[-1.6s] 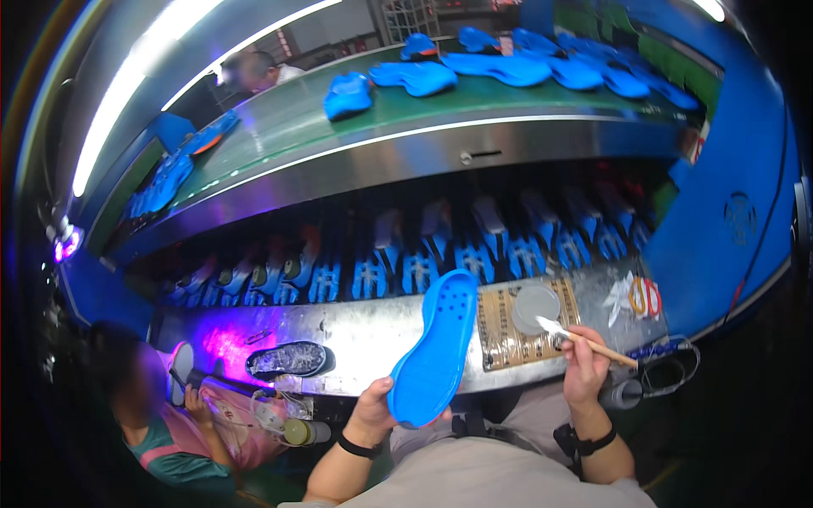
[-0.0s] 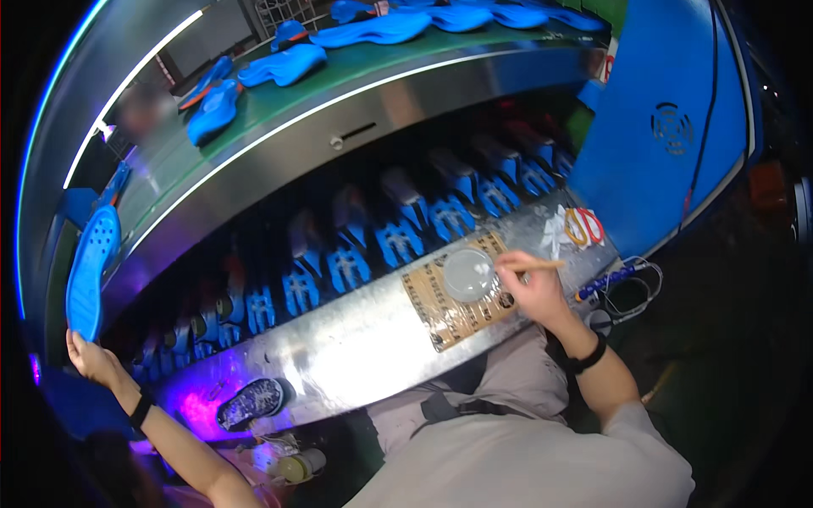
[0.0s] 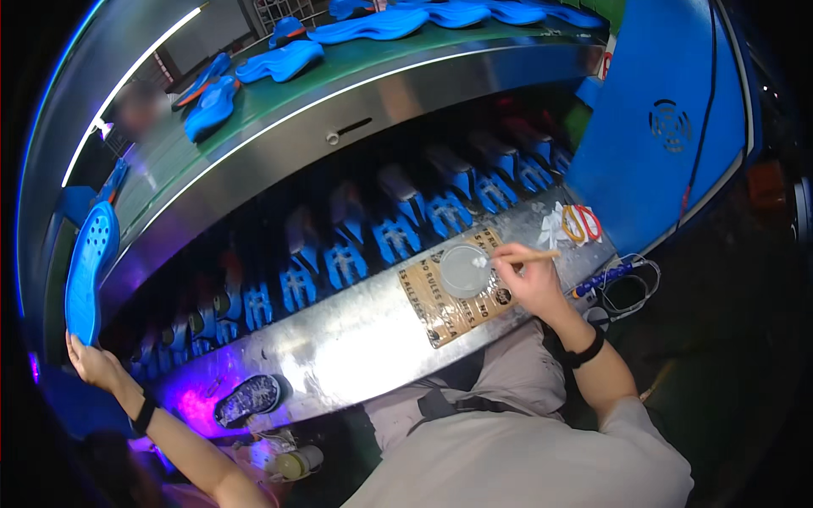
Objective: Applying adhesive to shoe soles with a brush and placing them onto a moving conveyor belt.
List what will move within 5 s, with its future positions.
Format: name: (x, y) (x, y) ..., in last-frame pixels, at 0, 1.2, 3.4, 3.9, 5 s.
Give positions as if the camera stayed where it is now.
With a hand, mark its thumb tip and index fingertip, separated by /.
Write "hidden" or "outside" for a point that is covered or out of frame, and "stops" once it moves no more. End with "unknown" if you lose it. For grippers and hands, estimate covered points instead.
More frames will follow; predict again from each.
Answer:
wooden-handled glue brush: (518, 258) (467, 319) (510, 306) (543, 279) (539, 300)
blue shoe sole: (89, 273) (398, 382) (334, 368) (146, 177) (156, 147)
left hand: (73, 331)/(73, 323) (388, 413)/(401, 377) (313, 381)/(348, 360) (110, 240)/(159, 194) (92, 245)/(84, 231)
right hand: (499, 264)/(497, 259) (446, 330)/(437, 322) (491, 307)/(480, 296) (525, 269)/(524, 255) (526, 297)/(529, 285)

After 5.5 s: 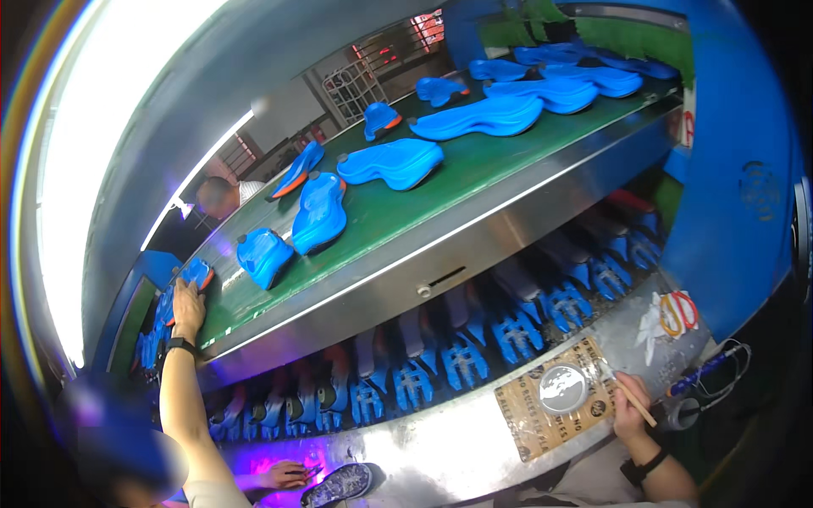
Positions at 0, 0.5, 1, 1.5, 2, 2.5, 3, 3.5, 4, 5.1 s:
wooden-handled glue brush: (631, 398) (628, 386) (605, 379) (602, 395) (537, 455) (541, 472) (541, 491) (549, 486) (591, 453) (573, 460)
blue sole with orange trim: (191, 279) (212, 327) (402, 441) (442, 464) (464, 484) (461, 483) (438, 480) (423, 475) (396, 477) (222, 260)
left hand: (199, 297)/(194, 290) (201, 344)/(203, 351) (388, 462)/(398, 449) (431, 496)/(457, 465) outside/(470, 478) outside/(470, 478) outside/(447, 479) outside/(430, 474) outside/(413, 469) (152, 357)/(159, 362)
right hand: (620, 391)/(619, 376) (616, 382)/(614, 372) (588, 387)/(584, 385) (577, 403)/(574, 398) (514, 465)/(508, 456) (518, 479)/(513, 474) (517, 500)/(514, 497) (515, 500)/(510, 495) (577, 457)/(566, 451) (547, 469)/(541, 464)

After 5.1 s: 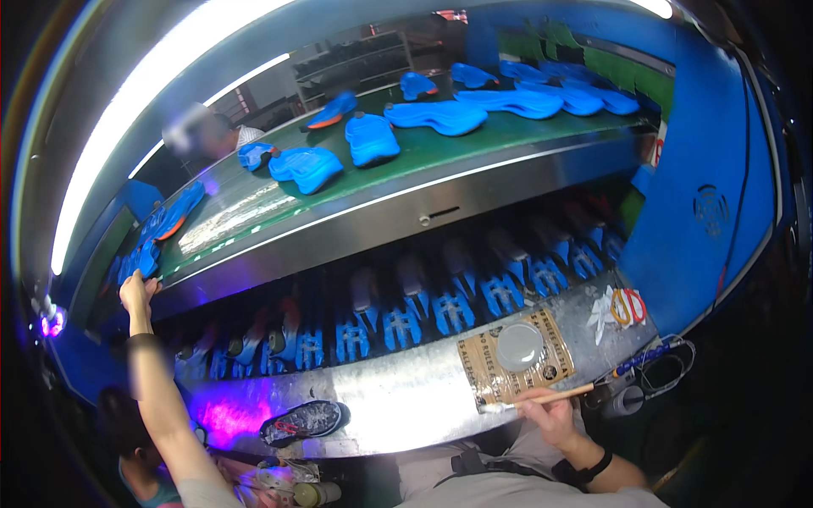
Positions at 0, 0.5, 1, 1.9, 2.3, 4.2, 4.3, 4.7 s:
wooden-handled glue brush: (546, 398) (565, 343) (568, 353) (516, 400) (513, 402) (574, 377) (572, 377) (563, 374)
blue shoe sole: (141, 260) (230, 345) (426, 454) (439, 444) (437, 445) (232, 203) stops
left hand: (138, 269)/(143, 275) (151, 355)/(154, 339) (401, 462)/(435, 434) (426, 461)/(439, 431) (426, 465)/(439, 433) (167, 258)/(157, 242) (162, 261)/(162, 255) (161, 237)/(156, 232)
right hand: (523, 404)/(517, 400) (547, 348)/(546, 344) (547, 357)/(542, 353) (493, 412)/(486, 406) (493, 408)/(486, 402) (564, 365)/(565, 351) (561, 368)/(562, 354) (555, 372)/(555, 358)

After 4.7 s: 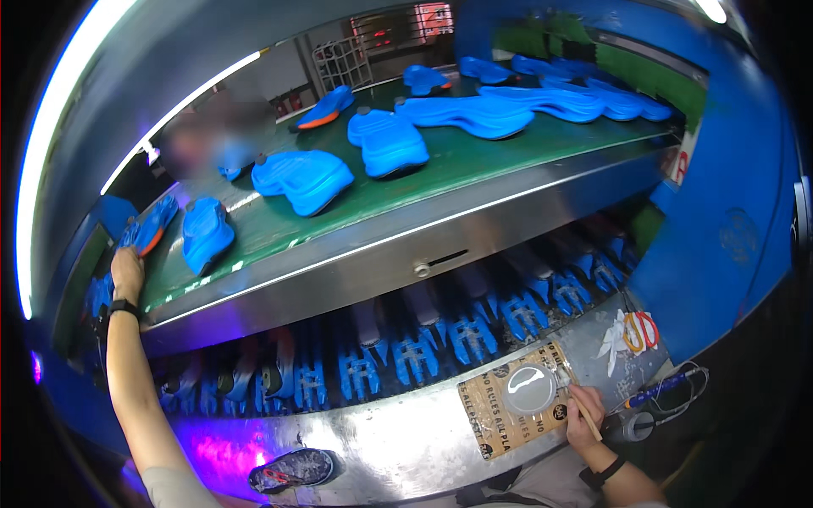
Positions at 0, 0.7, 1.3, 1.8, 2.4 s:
wooden-handled glue brush: (581, 405) (592, 392) (574, 381) (520, 449) (497, 469)
blue sole with orange trim: (132, 236) (154, 279) (391, 466) (404, 472) (416, 487)
left hand: (139, 259)/(134, 254) (153, 307)/(160, 305) (360, 483)/(395, 460) (414, 505)/(400, 461) outside/(413, 472)
right hand: (572, 403)/(573, 389) (579, 390)/(578, 380) (554, 390)/(551, 389) (497, 458)/(489, 450) (474, 475)/(468, 469)

